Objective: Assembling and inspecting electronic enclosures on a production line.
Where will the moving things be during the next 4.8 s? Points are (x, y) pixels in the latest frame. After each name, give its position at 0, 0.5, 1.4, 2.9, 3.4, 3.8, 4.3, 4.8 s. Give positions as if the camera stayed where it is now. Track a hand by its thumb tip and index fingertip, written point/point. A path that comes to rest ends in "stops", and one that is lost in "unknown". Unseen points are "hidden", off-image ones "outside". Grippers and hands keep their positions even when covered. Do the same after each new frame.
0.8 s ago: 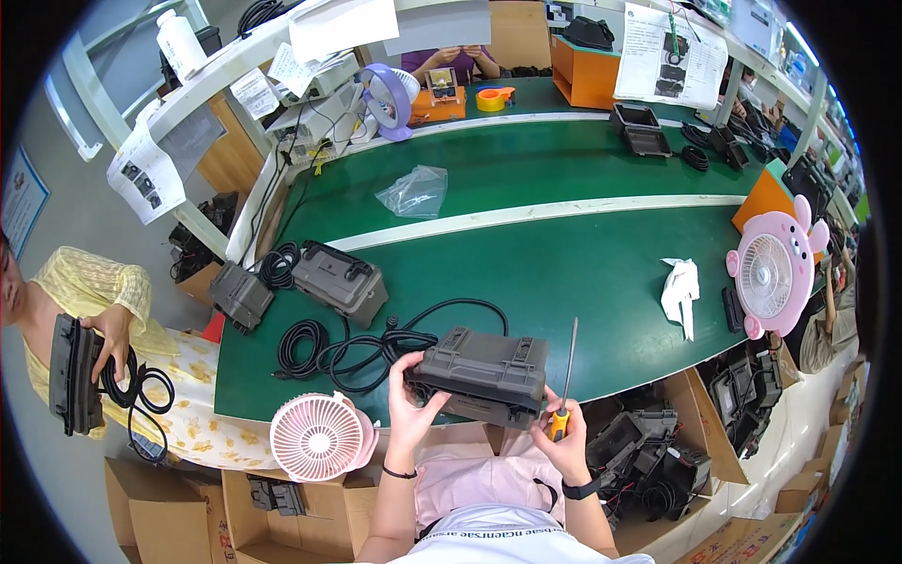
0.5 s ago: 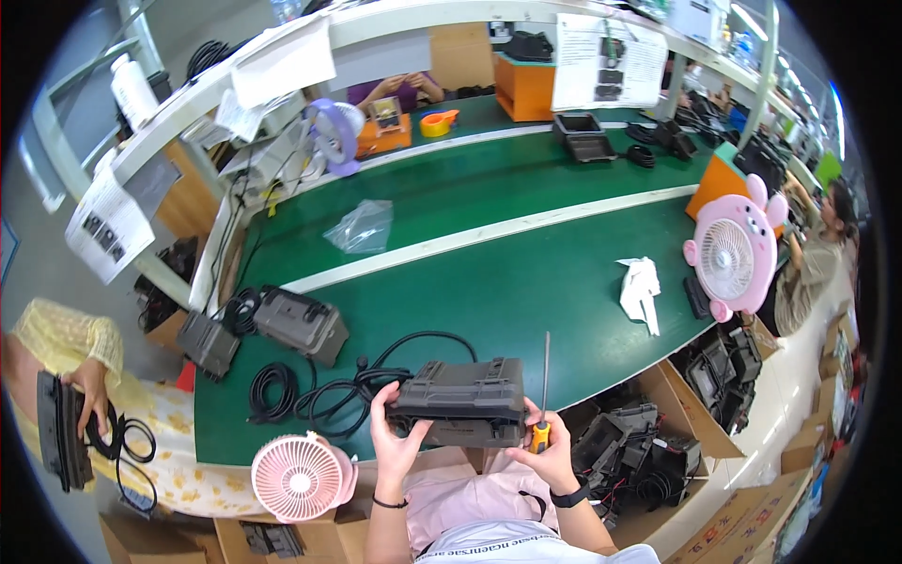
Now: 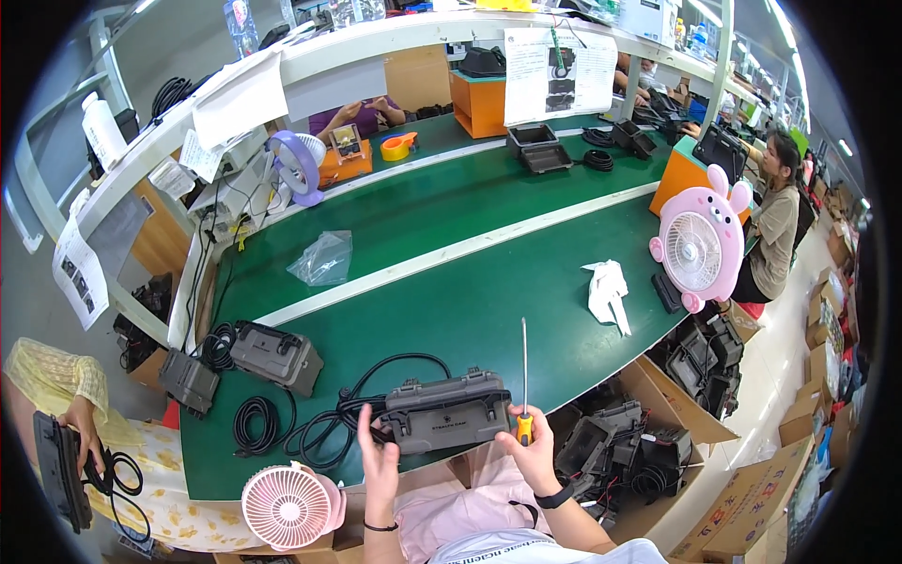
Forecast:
dark gray plastic enclosure: (447, 410) (457, 412) (476, 372) stops
yellow-handled screwdriver: (524, 409) (545, 384) (572, 400) (478, 432) (482, 435) (489, 454) (455, 462) (454, 456)
coiled black cable: (327, 430) (327, 430) (382, 422) (406, 450) (411, 449) (418, 450) (421, 447) (430, 442)
left hand: (399, 442)/(360, 404) (355, 425)/(337, 404) (425, 441)/(416, 426) (436, 468)/(439, 451) (441, 467)/(442, 451) (441, 465)/(446, 450) (449, 470)/(447, 456) (442, 471)/(447, 459)
right hand: (495, 434)/(512, 413) (523, 392)/(535, 377) (538, 402)/(554, 394) (455, 462)/(468, 441) (455, 462)/(472, 443) (461, 463)/(473, 449) (464, 466)/(465, 453) (456, 468)/(469, 461)

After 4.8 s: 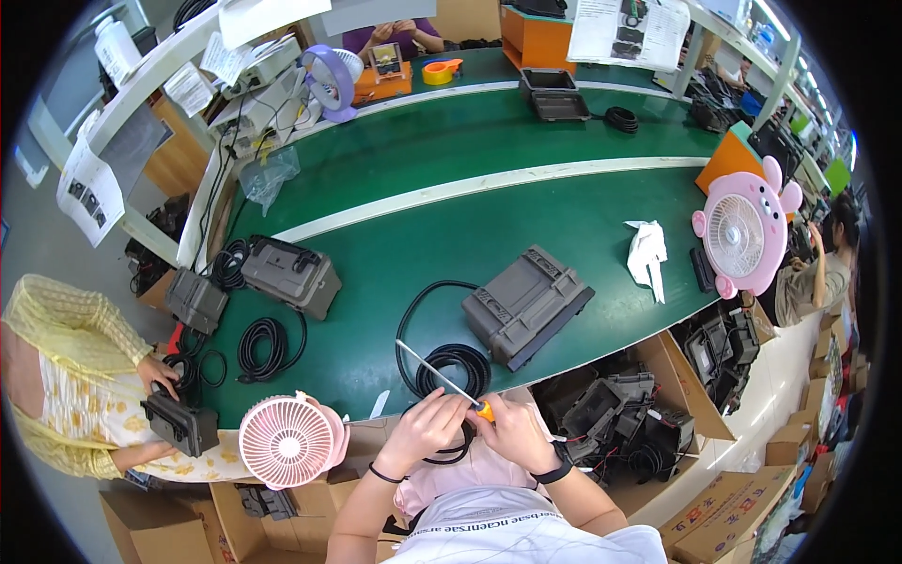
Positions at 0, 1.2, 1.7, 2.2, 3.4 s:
dark gray plastic enclosure: (526, 306) (526, 306) (526, 306) (511, 326) (484, 386)
yellow-handled screwdriver: (471, 400) (589, 308) (562, 327) (570, 343) (544, 359)
coiled black cable: (451, 384) (429, 384) (406, 378) (399, 379) (404, 365)
left hand: (456, 416)/(463, 403) (434, 408)/(421, 387) (418, 393)/(395, 370) (400, 389)/(375, 375) (460, 400)/(409, 361)
right hand: (471, 414)/(486, 408) (572, 321)/(582, 300) (536, 359)/(564, 336) (550, 345)/(571, 330) (526, 389)/(525, 363)

